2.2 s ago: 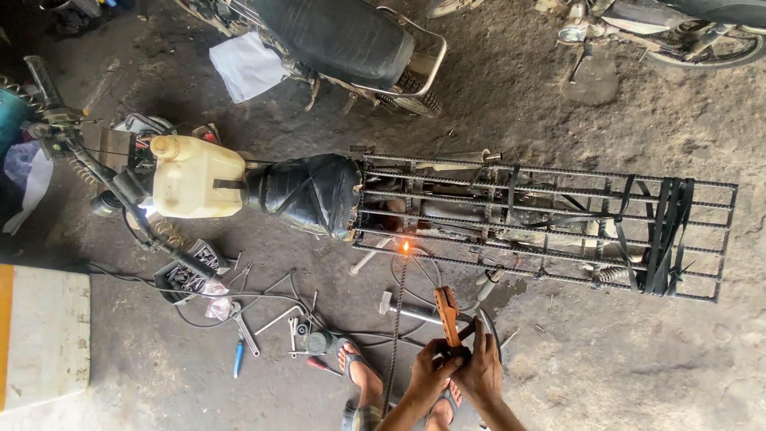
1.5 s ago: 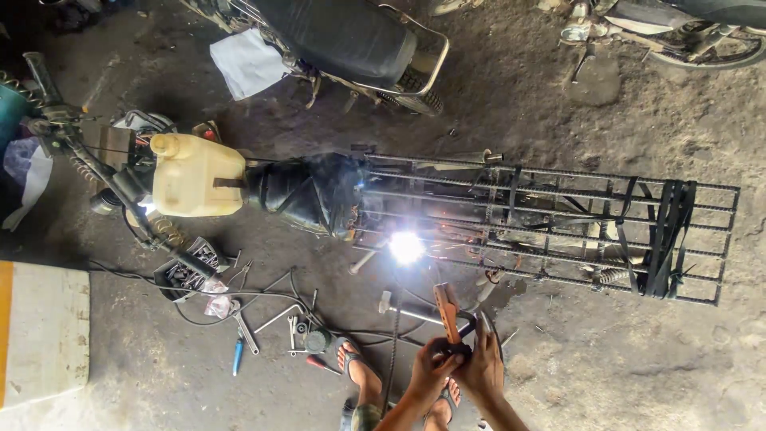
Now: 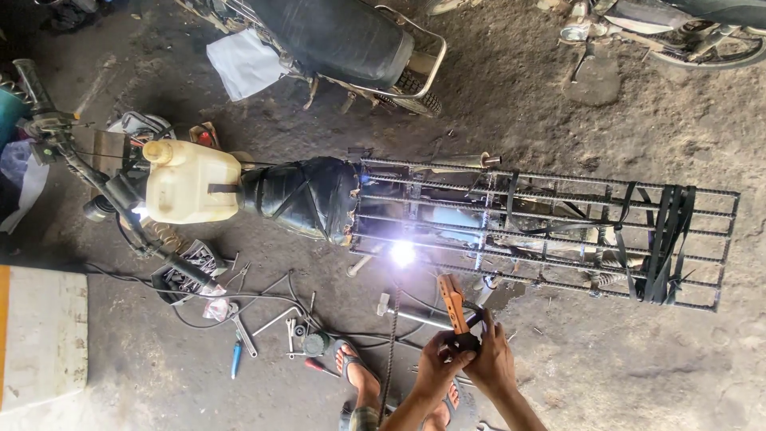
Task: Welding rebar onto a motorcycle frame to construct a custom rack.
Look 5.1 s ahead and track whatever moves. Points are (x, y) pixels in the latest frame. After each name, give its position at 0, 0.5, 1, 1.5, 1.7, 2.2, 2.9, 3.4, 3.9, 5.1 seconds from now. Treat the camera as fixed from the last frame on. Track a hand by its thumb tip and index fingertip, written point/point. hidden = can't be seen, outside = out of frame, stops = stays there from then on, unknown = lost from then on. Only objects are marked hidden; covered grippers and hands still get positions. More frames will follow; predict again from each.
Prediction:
orange welding electrode holder: (457, 311) (457, 310) (457, 307) (469, 292) (470, 288) (469, 287) (471, 283) (470, 282) stops
left hand: (473, 354)/(465, 340) (473, 354)/(466, 338) (474, 350)/(468, 335) (483, 336)/(480, 319) (486, 333)/(481, 315) (488, 329)/(483, 313) (489, 321)/(484, 304) (488, 319)/(485, 304) (491, 319)/(487, 302) (489, 314)/(484, 297)
right hand: (458, 345)/(485, 306) (456, 345)/(484, 305) (458, 342)/(483, 303) (474, 328)/(493, 287) (476, 325)/(493, 285) (476, 325)/(490, 285) (474, 316)/(494, 277) (478, 316)/(490, 279) (474, 316)/(491, 279) (481, 310)/(492, 274)

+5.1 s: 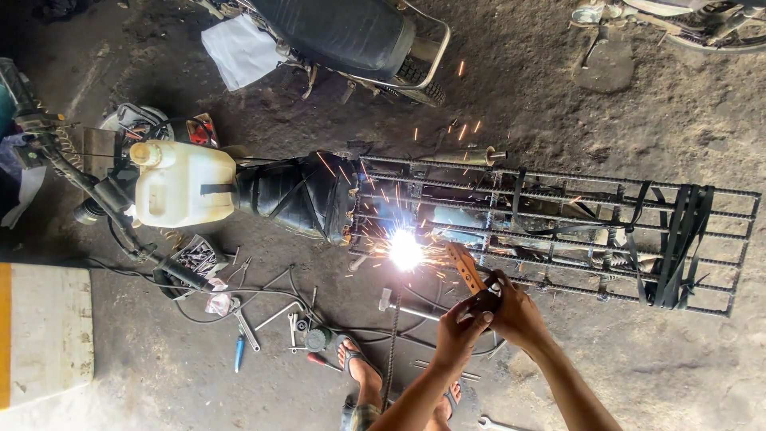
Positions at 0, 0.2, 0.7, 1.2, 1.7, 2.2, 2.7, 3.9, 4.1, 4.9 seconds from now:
orange welding electrode holder: (470, 275) (470, 276) (471, 275) (471, 273) (482, 278) (501, 334) (519, 322) (509, 302) (508, 300) (470, 299)
long rebar rod: (394, 335) (394, 335) (394, 335) (394, 335) (394, 335) (387, 315) (390, 313) (395, 306) (396, 307) (393, 313)
left hand: (490, 315)/(485, 297) (489, 313)/(485, 295) (490, 313)/(485, 294) (489, 311)/(485, 294) (499, 326)/(494, 305) (413, 360)/(406, 350) (387, 376)/(380, 370) (397, 367)/(392, 372) (396, 368)/(394, 376) (395, 373)/(398, 377)
right hand: (482, 310)/(494, 272) (479, 307)/(491, 275) (479, 307)/(490, 279) (481, 308)/(495, 271) (481, 314)/(500, 280) (485, 373)/(517, 328) (510, 375)/(513, 344) unknown

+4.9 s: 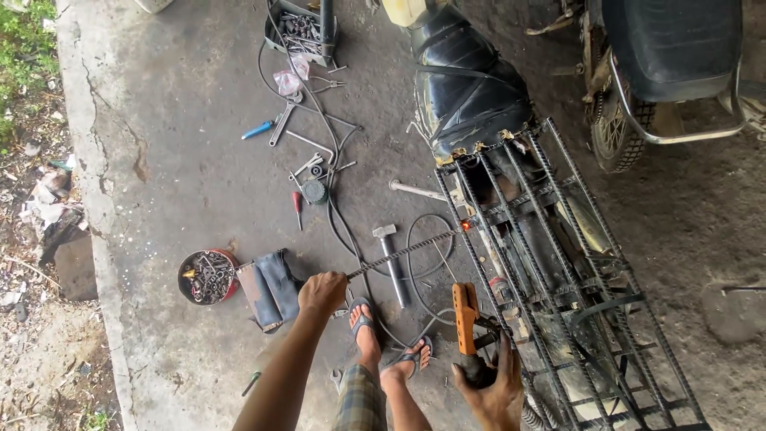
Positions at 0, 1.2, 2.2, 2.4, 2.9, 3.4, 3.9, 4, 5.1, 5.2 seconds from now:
orange welding electrode holder: (467, 328) (464, 321) (465, 320) (464, 318) (462, 316) (459, 310) (461, 310) (460, 309) (458, 304) (457, 304)
right hand: (455, 366)/(506, 331) (457, 360)/(502, 325) (456, 359)/(502, 323) (456, 358)/(502, 321) (456, 357)/(501, 318) (455, 353)/(497, 311) (455, 351)/(498, 309) (455, 351)/(497, 308) stops

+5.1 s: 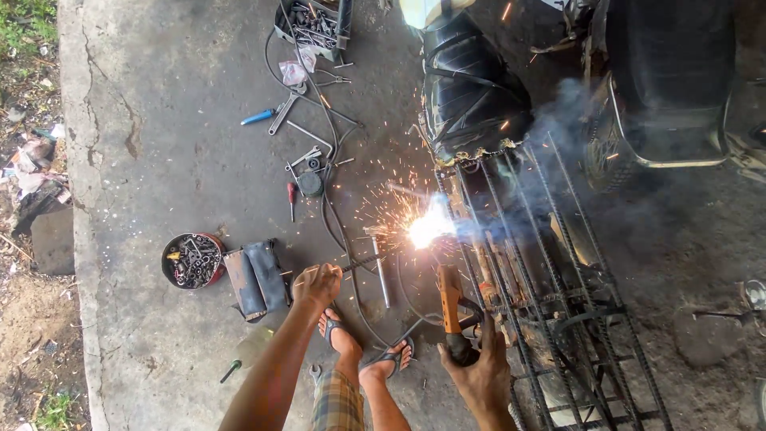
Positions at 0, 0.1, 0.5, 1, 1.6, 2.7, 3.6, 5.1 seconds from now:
orange welding electrode holder: (451, 308) (450, 308) (448, 304) (447, 304) (446, 301) (447, 298) (449, 296) (443, 292)
right hand: (442, 349)/(490, 311) (442, 349)/(490, 311) (439, 344)/(490, 307) (437, 344)/(486, 304) (436, 340)/(487, 302) (438, 335)/(485, 298) (438, 334)/(487, 298) (434, 330)/(480, 293)

